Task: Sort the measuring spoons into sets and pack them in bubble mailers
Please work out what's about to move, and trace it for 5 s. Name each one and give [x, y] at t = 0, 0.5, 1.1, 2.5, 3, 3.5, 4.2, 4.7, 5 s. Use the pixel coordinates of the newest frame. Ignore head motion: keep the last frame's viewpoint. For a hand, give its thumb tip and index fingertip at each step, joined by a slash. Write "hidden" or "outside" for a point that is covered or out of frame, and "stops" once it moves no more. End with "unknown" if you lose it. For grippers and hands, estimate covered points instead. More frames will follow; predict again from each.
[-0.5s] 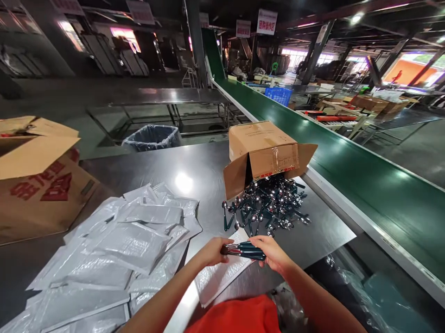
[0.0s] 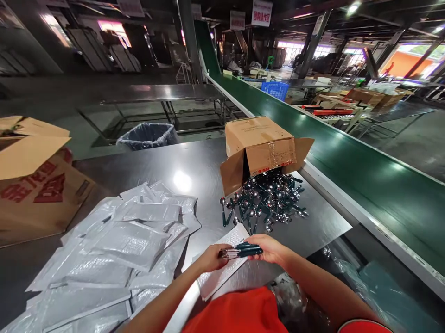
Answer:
bunch of dark-handled spoons: [240, 251] [236, 250] [235, 240] [220, 241] [222, 243] [222, 244] [222, 249] [224, 250] [226, 252]
right hand: [245, 240]/[245, 243] [246, 222]/[243, 236] [235, 232]/[232, 214] [232, 234]/[237, 239] [231, 238]/[232, 238] [232, 237]/[231, 234] [230, 239]/[228, 237] [235, 239]/[229, 226] [228, 243]/[229, 238]

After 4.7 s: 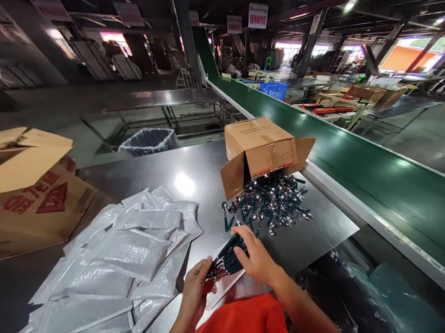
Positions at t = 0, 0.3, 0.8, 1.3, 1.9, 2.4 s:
bunch of dark-handled spoons: [225, 259] [227, 261] [233, 268] [260, 254] [267, 253] [262, 237]
white bubble mailer: [221, 282] [221, 282] [221, 282] [229, 252] [234, 255] [240, 260]
left hand: [214, 255]/[214, 268] [215, 257]/[214, 273] [220, 259]/[217, 269] [239, 254]/[240, 254] [240, 251]/[242, 251] [240, 245]/[243, 249]
right hand: [236, 248]/[230, 233] [229, 251]/[230, 246] [238, 253]/[237, 254] [273, 242]/[273, 246] [282, 248]/[281, 252] [275, 235]/[272, 236]

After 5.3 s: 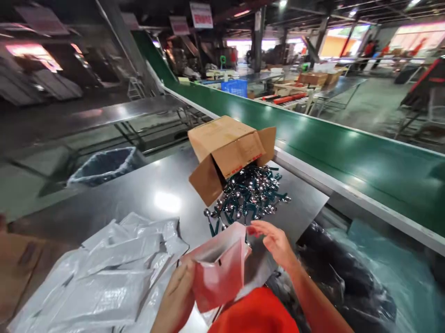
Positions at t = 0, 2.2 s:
white bubble mailer: [219, 266] [60, 312]
white bubble mailer: [257, 264] [217, 271]
left hand: [190, 260]/[202, 267] [104, 299]/[81, 308]
right hand: [264, 236]/[252, 224] [238, 233]/[237, 236]

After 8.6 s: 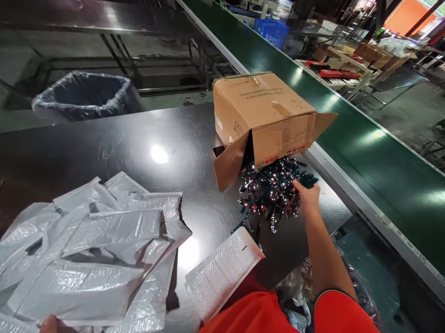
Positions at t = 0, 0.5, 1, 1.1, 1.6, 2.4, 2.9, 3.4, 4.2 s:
bunch of dark-handled spoons: [305, 182] [263, 213] [287, 225] [284, 244] [270, 290] [262, 294] [260, 307] [268, 294] [249, 292]
right hand: [294, 176]/[298, 177] [259, 213]/[261, 210] [293, 223]/[293, 219] [287, 238]/[287, 236] [274, 253]/[272, 246] [272, 268]/[265, 261] [263, 316]/[263, 277] [269, 261]/[266, 251] [285, 255]/[254, 236]

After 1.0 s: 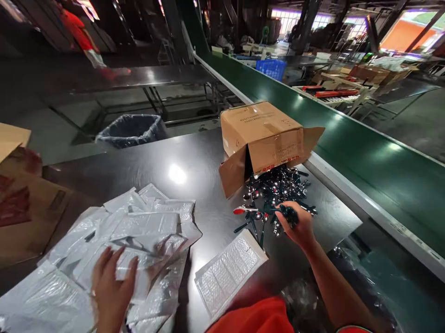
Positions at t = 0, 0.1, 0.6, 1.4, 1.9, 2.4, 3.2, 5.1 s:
bunch of dark-handled spoons: [275, 214] [269, 224] [258, 260] [252, 264] [249, 270] [259, 267] [243, 266] [227, 272]
left hand: [136, 253]/[127, 239] [194, 248]/[187, 226] [231, 259]/[232, 260] [241, 278]/[243, 276] [234, 270]/[231, 276] [219, 263]/[217, 257] [241, 276]/[237, 268] [222, 269]/[225, 286]
right hand: [279, 211]/[279, 209] [272, 220]/[272, 218] [260, 228]/[261, 228] [258, 239]/[256, 241] [247, 264]/[252, 246] [257, 237]/[259, 236] [272, 235]/[250, 226] [236, 259]/[231, 244]

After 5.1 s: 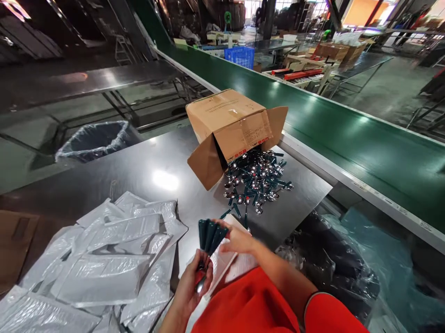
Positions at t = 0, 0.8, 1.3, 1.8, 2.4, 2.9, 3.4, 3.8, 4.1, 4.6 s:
bunch of dark-handled spoons: [208, 250] [184, 250] [181, 250] [200, 238] [195, 256] [202, 257] [206, 259] [207, 259] [208, 257] [212, 257]
left hand: [203, 248]/[207, 261] [187, 253]/[187, 261] [181, 255]/[184, 259] [197, 242]/[204, 246] [179, 256]/[195, 264] [187, 257]/[201, 264] [192, 259]/[203, 267] [197, 260]/[205, 269] [199, 259]/[204, 269] [204, 259]/[207, 272]
right hand: [212, 235]/[208, 225] [233, 208]/[235, 204] [242, 199]/[242, 197] [209, 234]/[216, 229] [217, 240]/[206, 230] [213, 246]/[210, 234] [211, 247]/[214, 246] [215, 247]/[201, 239] [215, 245]/[208, 239] [217, 250]/[219, 249]

